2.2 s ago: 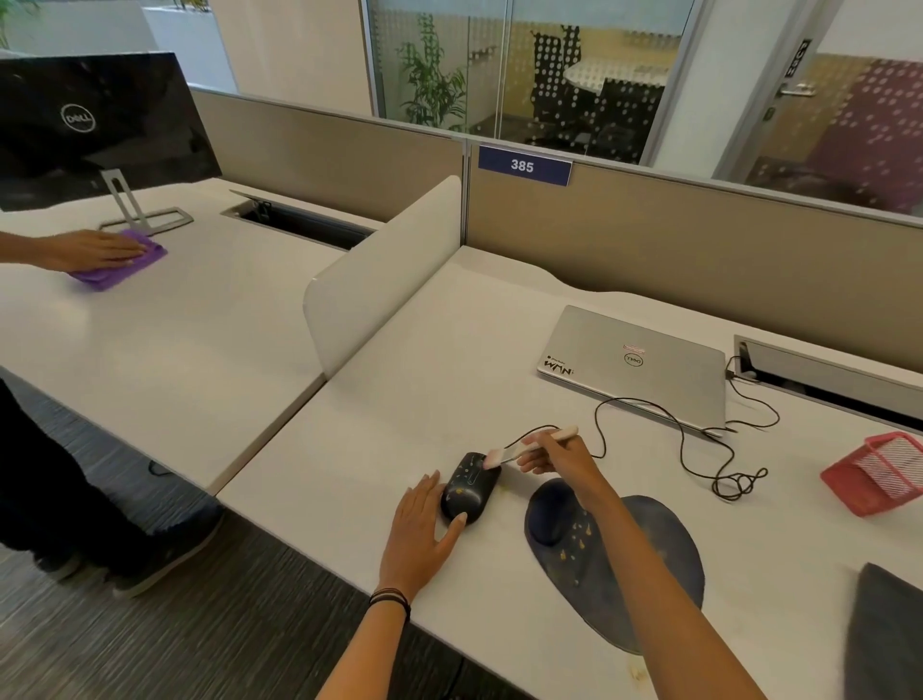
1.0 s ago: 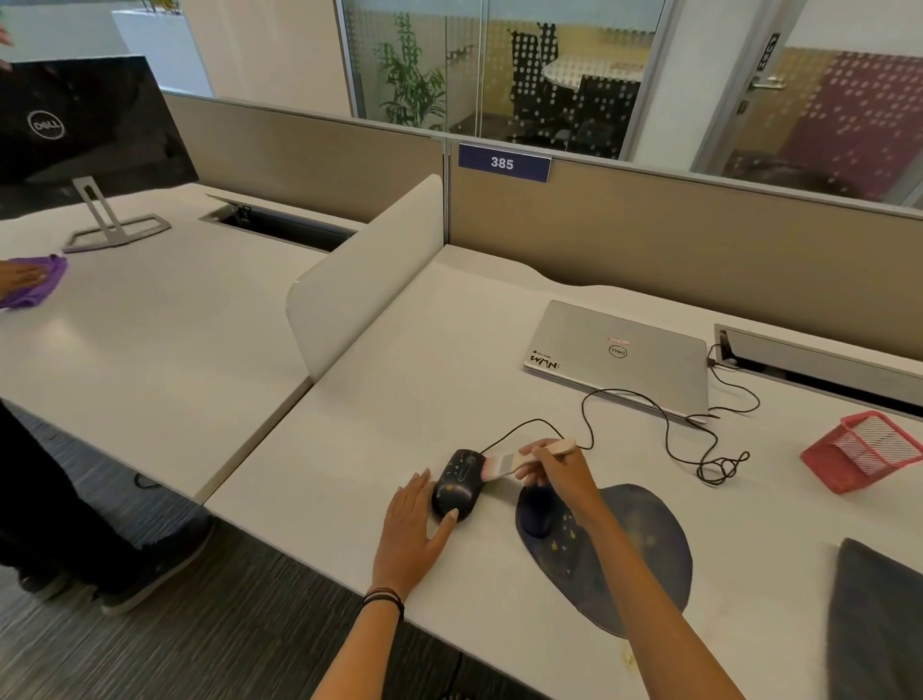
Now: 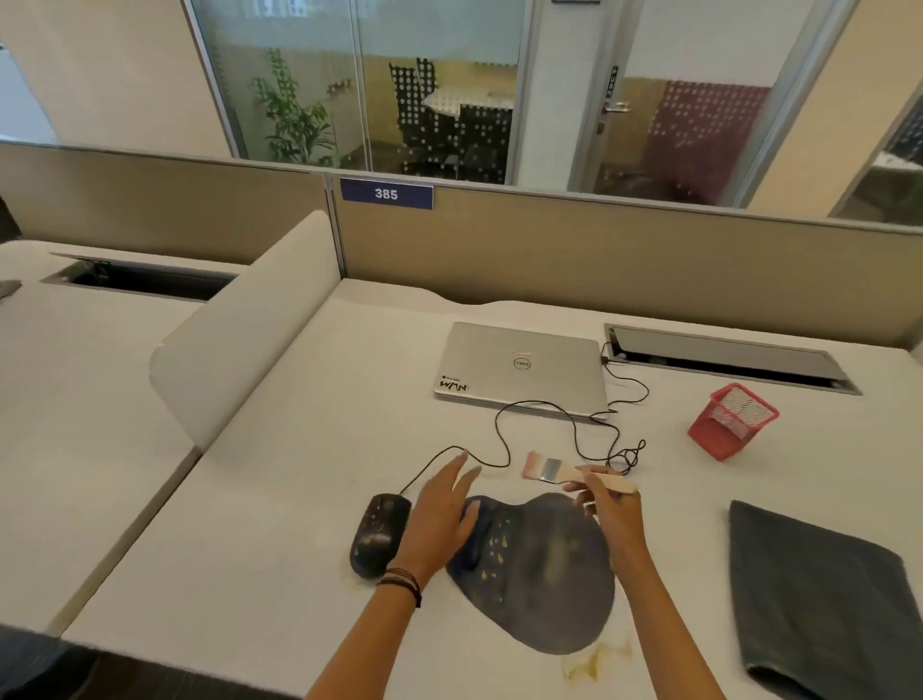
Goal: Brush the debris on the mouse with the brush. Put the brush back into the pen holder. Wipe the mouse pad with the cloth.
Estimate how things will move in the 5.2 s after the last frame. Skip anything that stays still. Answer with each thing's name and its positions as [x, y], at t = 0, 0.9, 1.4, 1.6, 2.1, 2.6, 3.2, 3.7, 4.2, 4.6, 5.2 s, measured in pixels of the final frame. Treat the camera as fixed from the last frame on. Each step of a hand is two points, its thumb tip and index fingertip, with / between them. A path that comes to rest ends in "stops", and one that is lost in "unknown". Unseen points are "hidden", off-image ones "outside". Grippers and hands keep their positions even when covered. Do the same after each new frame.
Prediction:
small paintbrush with wooden handle: [580, 475] [794, 412] [752, 415] [761, 419] stops
dark grey cloth: [822, 606] [822, 606] [822, 606] [822, 606] [822, 606] [832, 614] [835, 618] [800, 608] [805, 605] [732, 550] [568, 532]
left hand: [479, 496]/[478, 459] [564, 492]/[544, 476] [566, 501]/[550, 468] [566, 501]/[551, 466] [589, 497]/[579, 464] [786, 609]/[766, 575] [801, 619]/[761, 566] [768, 613]/[769, 597] [639, 555]/[644, 539] [500, 540]/[497, 503] [475, 552]/[479, 497]
right hand: [587, 471]/[577, 470] [805, 411]/[792, 410] [774, 414]/[787, 407] [793, 450]/[814, 434] [880, 633]/[887, 614] [919, 662]/outside [878, 618]/[878, 623] [752, 562]/[823, 555] [793, 600]/[811, 571] [735, 533]/[726, 518] [556, 504]/[555, 493]

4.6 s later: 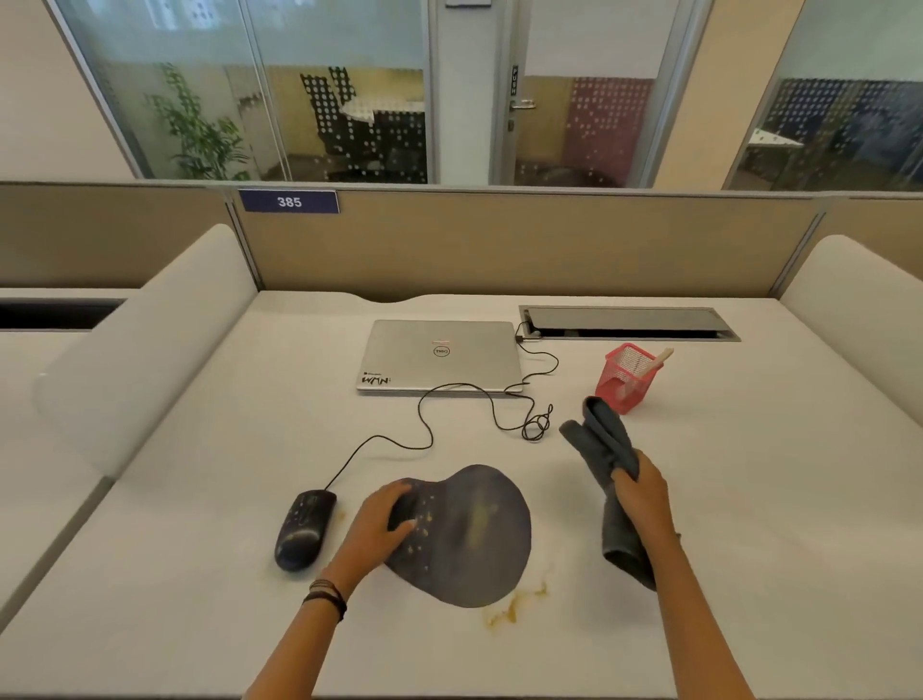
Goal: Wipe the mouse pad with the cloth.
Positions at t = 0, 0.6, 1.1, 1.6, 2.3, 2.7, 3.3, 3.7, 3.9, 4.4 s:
dark grey cloth: [617, 486] [479, 498] [455, 498] [448, 510] [468, 541] [464, 521] [470, 492] [462, 513] [462, 516] [419, 554]
left hand: [416, 517]/[414, 485] [396, 534]/[397, 483] [395, 534]/[397, 483] [395, 535]/[396, 484] [386, 530]/[394, 483] [394, 535]/[398, 488] stops
right hand: [619, 471]/[613, 461] [466, 475]/[468, 466] [436, 489]/[449, 462] [440, 483]/[435, 468] [442, 531]/[423, 527] [448, 510]/[425, 502] [470, 471]/[476, 458] [464, 474]/[461, 463] [436, 494]/[455, 473] [416, 518]/[428, 499]

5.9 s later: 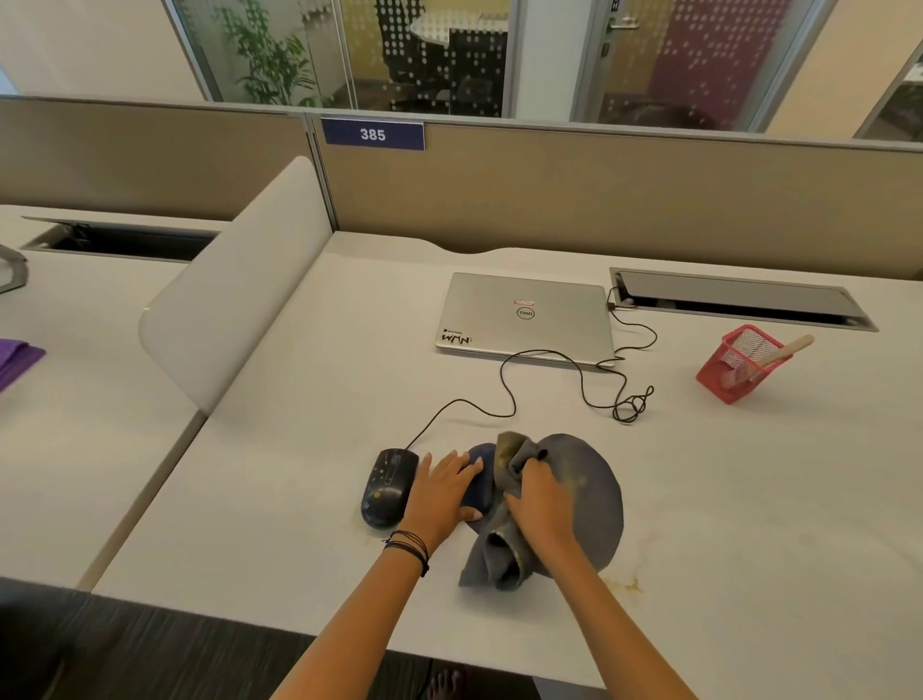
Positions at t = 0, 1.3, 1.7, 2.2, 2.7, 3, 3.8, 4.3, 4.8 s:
dark grey cloth: [505, 515] [495, 509] [577, 483] [491, 542] [503, 532] [511, 490] [603, 488] [555, 509] [538, 533]
left hand: [478, 504]/[479, 453] [476, 504]/[481, 454] [479, 503]/[481, 453] [476, 505]/[480, 452] [478, 505]/[480, 454] [475, 503]/[479, 453] [479, 503]/[478, 453] [480, 503]/[479, 453] [453, 511]/[447, 465]
right hand: [514, 482]/[522, 475] [501, 475]/[508, 472] [588, 459]/[595, 453] [489, 504]/[498, 490] [500, 493]/[508, 481] [512, 459]/[525, 436] [603, 452]/[619, 428] [536, 483]/[544, 449] [510, 494]/[530, 483]

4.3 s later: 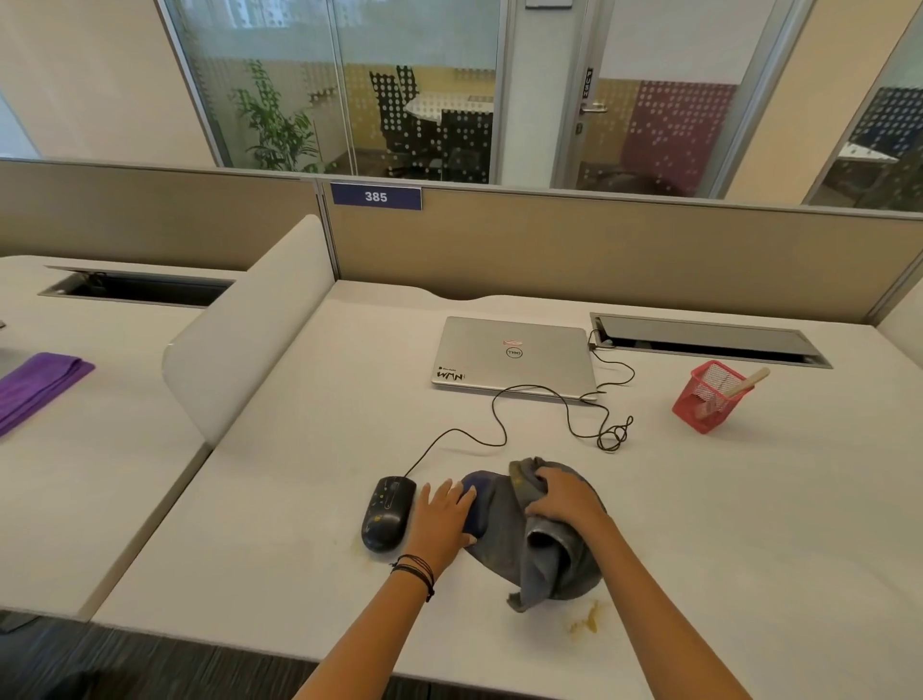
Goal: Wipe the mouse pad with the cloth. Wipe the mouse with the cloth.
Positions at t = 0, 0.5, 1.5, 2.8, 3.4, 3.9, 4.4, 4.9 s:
dark grey cloth: [545, 531] [529, 553] [521, 550] [401, 453] [392, 483] [386, 493] [376, 520] [400, 475]
left hand: [474, 528]/[472, 479] [449, 533]/[443, 490] [460, 534]/[462, 491] [387, 540]/[364, 513] [387, 541]/[362, 517] [383, 542]/[333, 517] [373, 551]/[325, 512] [386, 539]/[320, 515]
right hand: [527, 505]/[533, 474] [503, 515]/[521, 506] [498, 517]/[526, 486] [389, 447]/[376, 414] [387, 477]/[365, 456] [378, 486]/[361, 470] [358, 517]/[351, 501] [395, 442]/[413, 446]

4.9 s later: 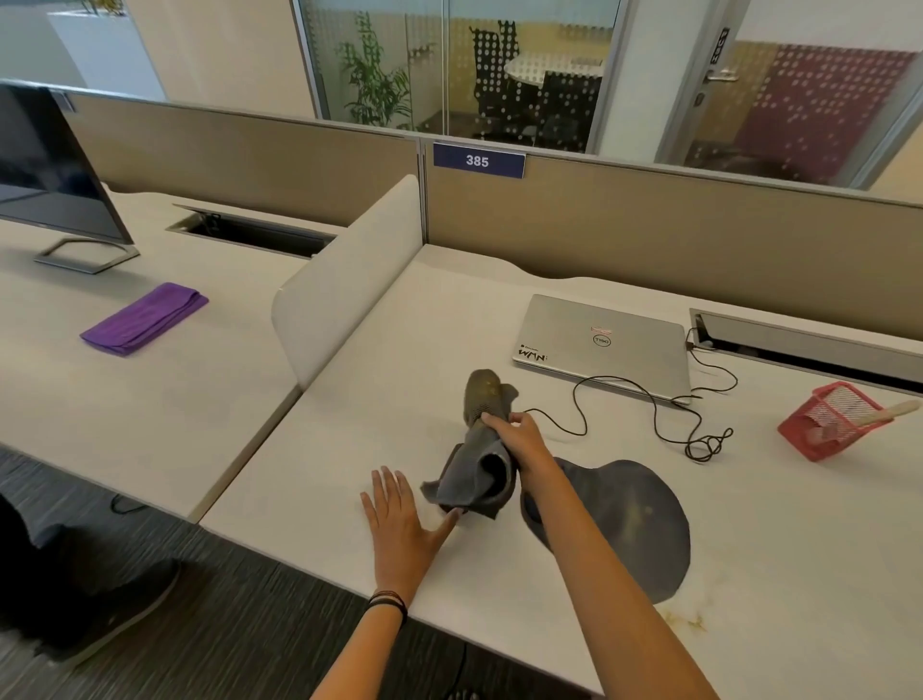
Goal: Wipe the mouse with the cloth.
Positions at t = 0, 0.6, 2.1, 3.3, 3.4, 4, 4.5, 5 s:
dark grey cloth: [479, 447] [474, 463] [497, 444] [470, 453] [465, 454] [461, 466] [463, 469] [468, 455]
left hand: [461, 506]/[397, 470] [458, 511]/[424, 465] [455, 509]/[435, 474] stops
right hand: [478, 414]/[494, 421] [485, 434]/[490, 436] [500, 436]/[511, 422] [477, 442]/[474, 432] [473, 444]/[469, 433] [469, 458]/[459, 447] [467, 463]/[459, 454] [480, 450]/[473, 437]

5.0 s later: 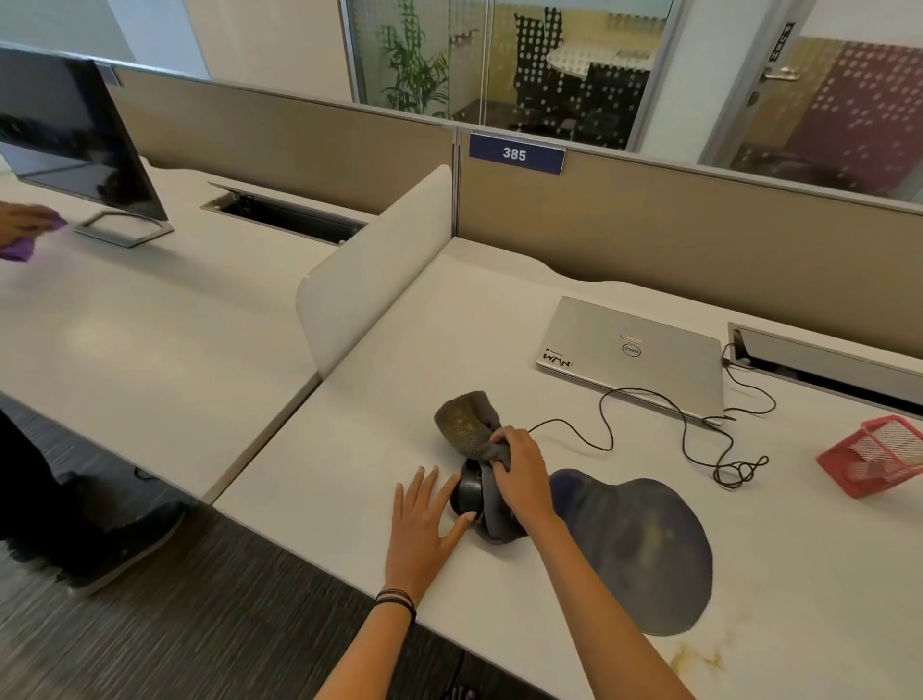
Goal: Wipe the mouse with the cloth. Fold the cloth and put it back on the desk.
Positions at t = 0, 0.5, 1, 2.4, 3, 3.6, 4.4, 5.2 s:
dark grey cloth: [485, 460] [471, 488] [515, 457] [459, 485] [491, 453] [590, 450] [796, 447] outside
left hand: [469, 513]/[454, 472] [470, 522]/[452, 475] [465, 510]/[447, 465] [466, 507]/[451, 501] [471, 503]/[455, 471] [530, 456]/[522, 424] [785, 422]/[766, 408] outside
right hand: [497, 456]/[491, 442] [460, 517]/[471, 469] [517, 442]/[531, 434] [461, 481]/[456, 472] [495, 444]/[497, 433] [585, 450]/[619, 411] [758, 483]/[801, 435] outside

